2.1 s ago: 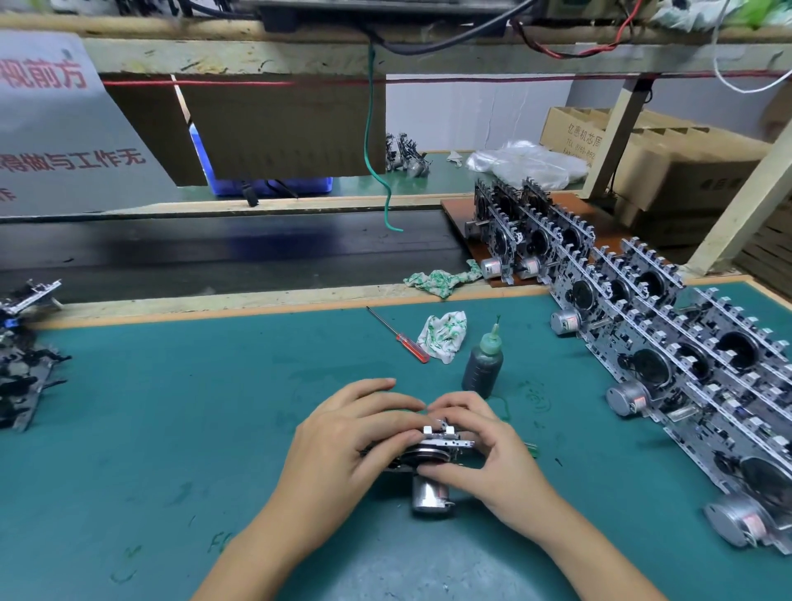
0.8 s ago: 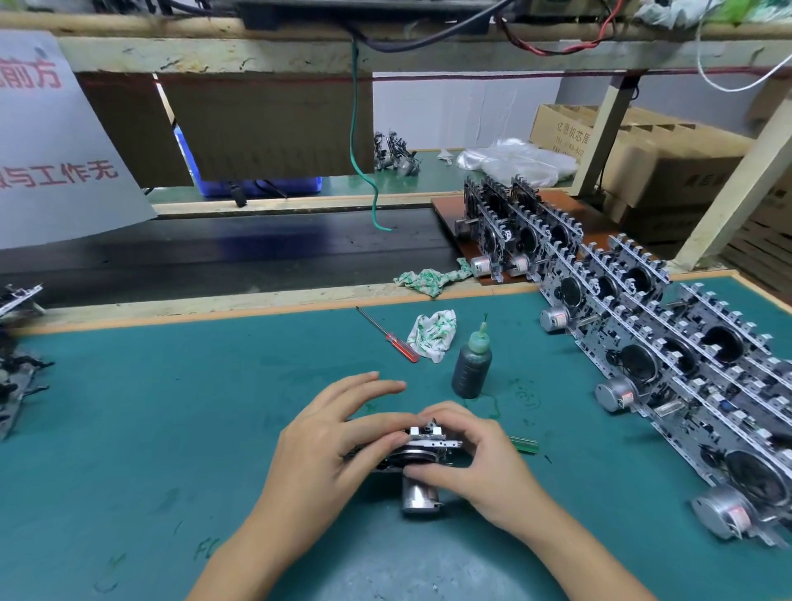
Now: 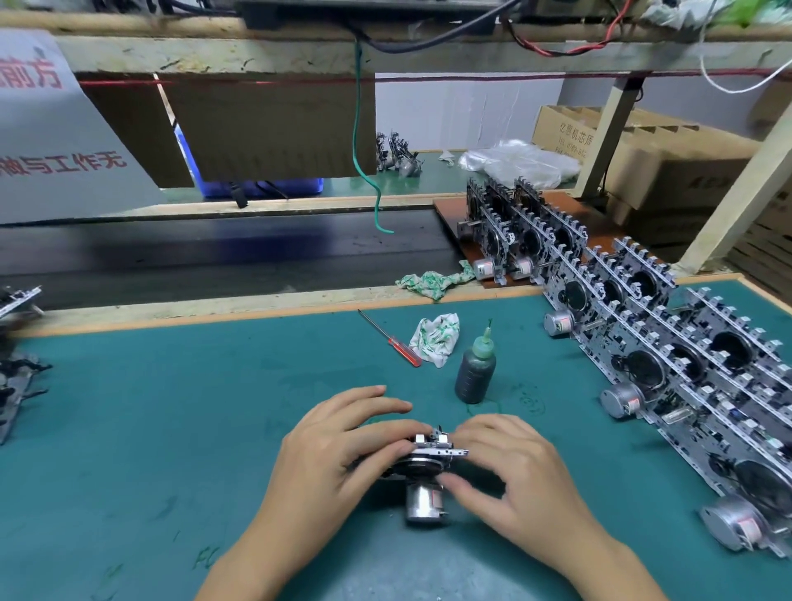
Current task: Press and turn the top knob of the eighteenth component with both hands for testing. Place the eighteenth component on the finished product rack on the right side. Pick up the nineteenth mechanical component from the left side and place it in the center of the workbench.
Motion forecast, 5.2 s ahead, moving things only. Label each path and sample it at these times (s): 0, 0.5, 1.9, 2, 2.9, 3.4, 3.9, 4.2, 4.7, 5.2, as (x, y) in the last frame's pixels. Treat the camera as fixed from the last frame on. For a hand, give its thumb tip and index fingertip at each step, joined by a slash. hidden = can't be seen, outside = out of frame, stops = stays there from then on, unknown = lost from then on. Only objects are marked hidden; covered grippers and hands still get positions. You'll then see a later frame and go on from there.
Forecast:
metal cassette mechanism with motor: (408, 465) (410, 468) (419, 450) (474, 425) outside (757, 330) hidden hidden hidden hidden
metal cassette mechanism with motor: hidden hidden hidden hidden hidden hidden hidden outside outside (236, 485)
left hand: (405, 426)/(428, 424) (402, 433)/(427, 424) (402, 421)/(400, 414) (468, 383)/(458, 377) (758, 283)/outside (766, 305)/(763, 293) (531, 406)/(519, 402) (156, 521)/(159, 510) outside (227, 502)/(224, 473)
right hand: (436, 470)/(439, 458) (406, 479)/(406, 435) (409, 431)/(449, 431) (481, 407)/(520, 414) outside (767, 298)/outside (514, 384)/(530, 397) (136, 525)/(160, 535) outside (312, 455)/(315, 469)

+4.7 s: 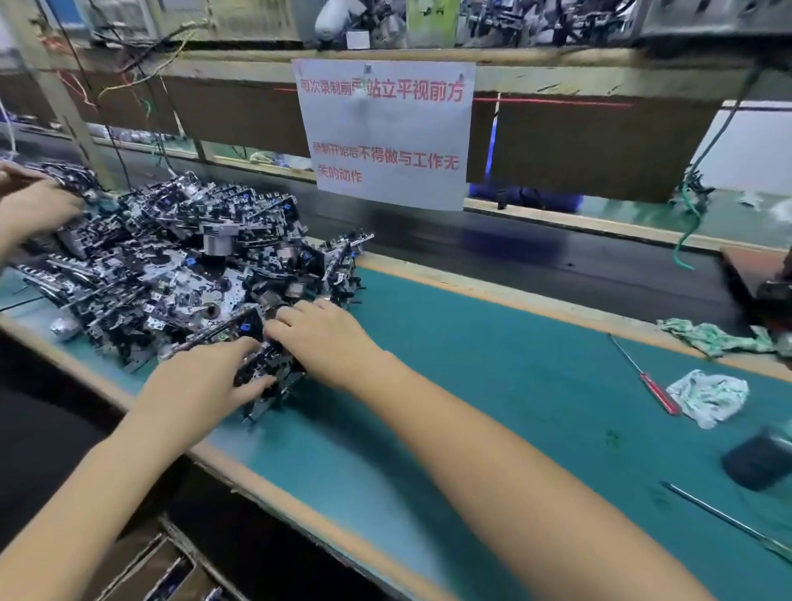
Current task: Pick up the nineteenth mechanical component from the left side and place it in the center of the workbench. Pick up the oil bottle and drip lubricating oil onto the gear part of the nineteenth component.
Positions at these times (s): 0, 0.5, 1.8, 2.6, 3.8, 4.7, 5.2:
metal cassette mechanism with motor: (254, 356) (549, 423) (685, 492) (688, 495) (634, 405) (639, 437) (646, 441)
green-handled screwdriver: (749, 530) (749, 530) (749, 530) (749, 530) (755, 531) (717, 512) (748, 557)
left hand: (275, 369)/(260, 334) (496, 435)/(512, 412) (627, 558)/(667, 426) (630, 385)/(645, 427) (577, 344)/(663, 397) (596, 379)/(670, 439) (600, 381)/(666, 436)
right hand: (285, 331)/(259, 318) (570, 438)/(576, 450) (778, 510)/(764, 512) (701, 525)/(721, 445) (710, 519)/(724, 503) (672, 460)/(689, 511) (667, 475)/(690, 518)

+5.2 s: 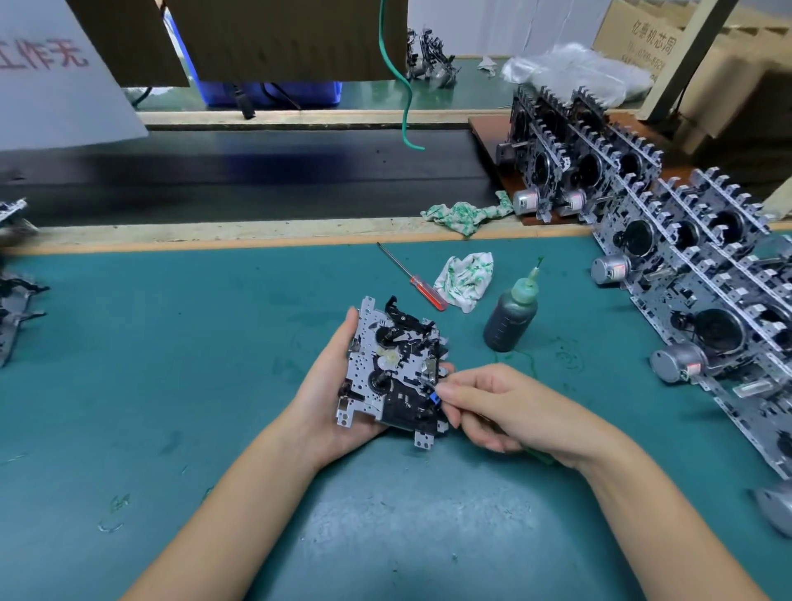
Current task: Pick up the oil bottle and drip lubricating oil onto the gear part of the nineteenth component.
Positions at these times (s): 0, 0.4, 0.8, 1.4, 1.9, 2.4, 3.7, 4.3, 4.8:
dark oil bottle with green nozzle: (511, 317) (511, 317) (511, 317) (511, 317) (511, 317) (513, 310) (513, 324) (543, 301) (500, 320)
green-handled screwdriver: (501, 432) (502, 437) (535, 454) (524, 449) (515, 433) (507, 417) stops
left hand: (361, 308)/(430, 342) (361, 307)/(429, 343) (361, 307)/(423, 339) (358, 310)/(428, 343) (322, 292)/(427, 338) (356, 314)/(426, 339) (354, 312)/(425, 336) (353, 313)/(427, 340) (337, 297)/(431, 342)
right hand: (432, 386)/(454, 423) (429, 383)/(459, 425) (430, 375)/(462, 443) (436, 361)/(468, 435) (455, 342)/(473, 372) (495, 308)/(519, 294) (510, 295)/(501, 322) (529, 283)/(532, 285) (495, 306)/(535, 285)

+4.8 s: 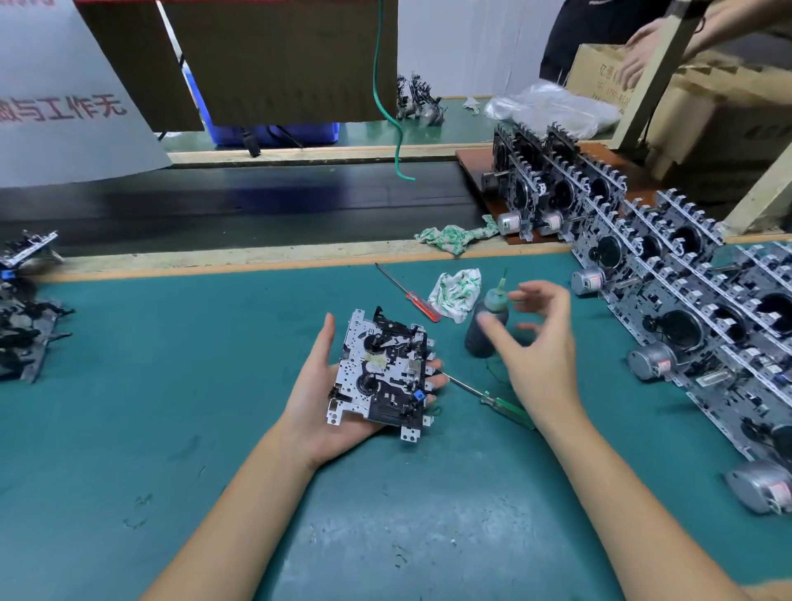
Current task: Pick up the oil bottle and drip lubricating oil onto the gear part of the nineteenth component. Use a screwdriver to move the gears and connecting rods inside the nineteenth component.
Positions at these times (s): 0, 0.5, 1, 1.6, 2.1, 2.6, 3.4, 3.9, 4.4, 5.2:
metal cassette mechanism with motor: (384, 374) (379, 432) (399, 442) (403, 425) (407, 422) (413, 430) (417, 434) (418, 431) (415, 429) (410, 440)
left hand: (341, 308)/(426, 347) (368, 334)/(411, 409) (362, 450)/(313, 475) (405, 486)/(336, 500) (404, 480)/(336, 489) (387, 482)/(319, 498) (407, 506)/(333, 507) (395, 490)/(331, 500) (417, 510)/(345, 493) (357, 425)/(347, 476)
right hand: (482, 313)/(516, 293) (453, 460)/(444, 400) (436, 497)/(463, 446) (438, 470)/(475, 442) (438, 478)/(490, 468) (442, 498)/(501, 481) (440, 491)/(501, 476) (449, 498)/(504, 484) (445, 483)/(499, 483) (469, 441)/(498, 487)

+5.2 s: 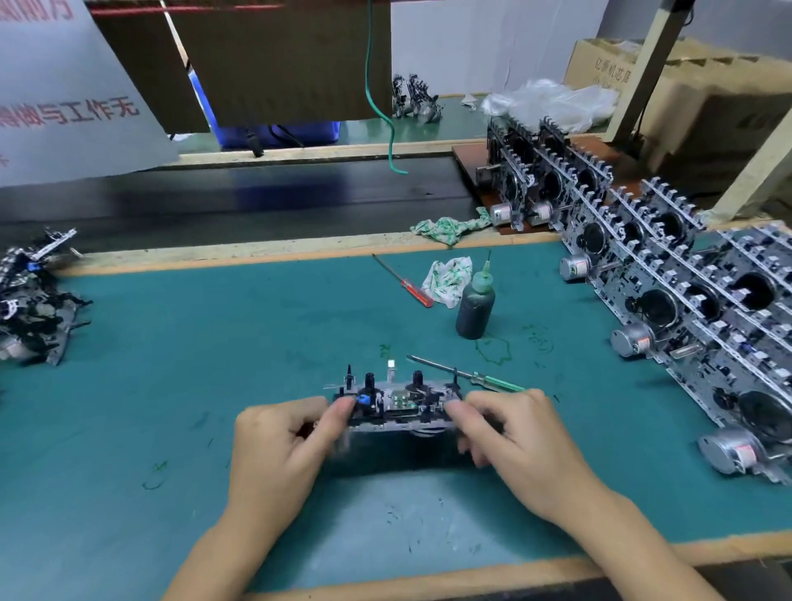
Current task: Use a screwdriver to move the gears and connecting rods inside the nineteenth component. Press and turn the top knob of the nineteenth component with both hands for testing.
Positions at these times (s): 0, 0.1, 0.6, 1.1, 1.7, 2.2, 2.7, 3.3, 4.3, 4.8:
metal cassette mechanism with motor: (398, 406) (390, 407) (390, 387) (394, 388) (392, 389) (398, 388) (401, 390) (401, 386) (763, 258) outside
left hand: (348, 388)/(341, 439) (331, 367)/(332, 428) (333, 323)/(322, 333) (390, 356)/(411, 330) (388, 355)/(411, 340) (389, 357)/(411, 334) (390, 362)/(416, 347) (399, 360)/(425, 339) (769, 182)/(746, 170) outside
right hand: (450, 403)/(480, 450) (440, 378)/(449, 437) (440, 348)/(464, 384) (420, 405)/(425, 349) (422, 410)/(423, 368) (405, 395)/(405, 353) (402, 395)/(405, 367) (425, 407)/(417, 379) outside outside

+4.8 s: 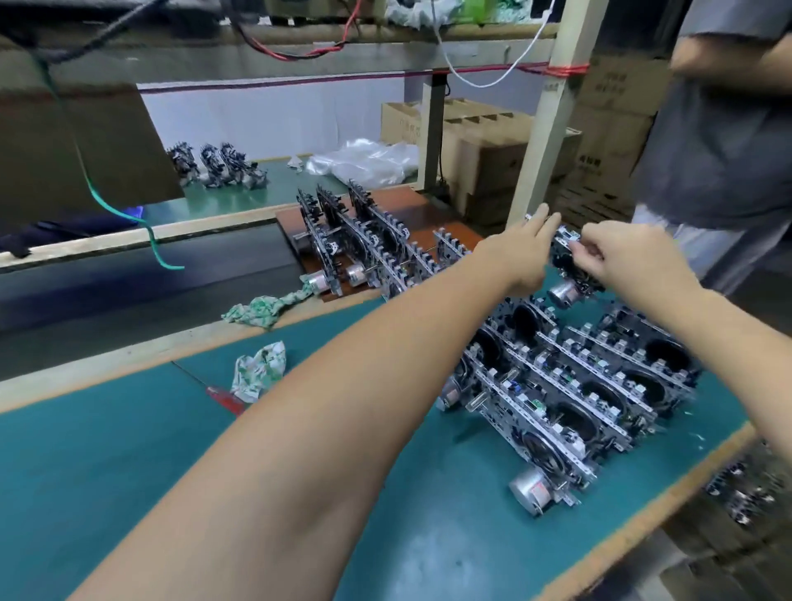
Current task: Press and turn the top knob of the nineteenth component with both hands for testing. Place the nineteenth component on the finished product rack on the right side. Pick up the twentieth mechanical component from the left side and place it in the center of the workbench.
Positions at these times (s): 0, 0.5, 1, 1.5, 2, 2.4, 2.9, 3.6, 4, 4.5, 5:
metal cassette mechanism with motor: (563, 263) (554, 310) hidden hidden hidden hidden hidden hidden hidden hidden hidden
left hand: (541, 262)/(550, 207) (559, 288)/(539, 256) (431, 369)/(422, 355) outside unknown
right hand: (579, 242)/(599, 257) (553, 276)/(582, 294) (417, 345)/(406, 345) outside unknown

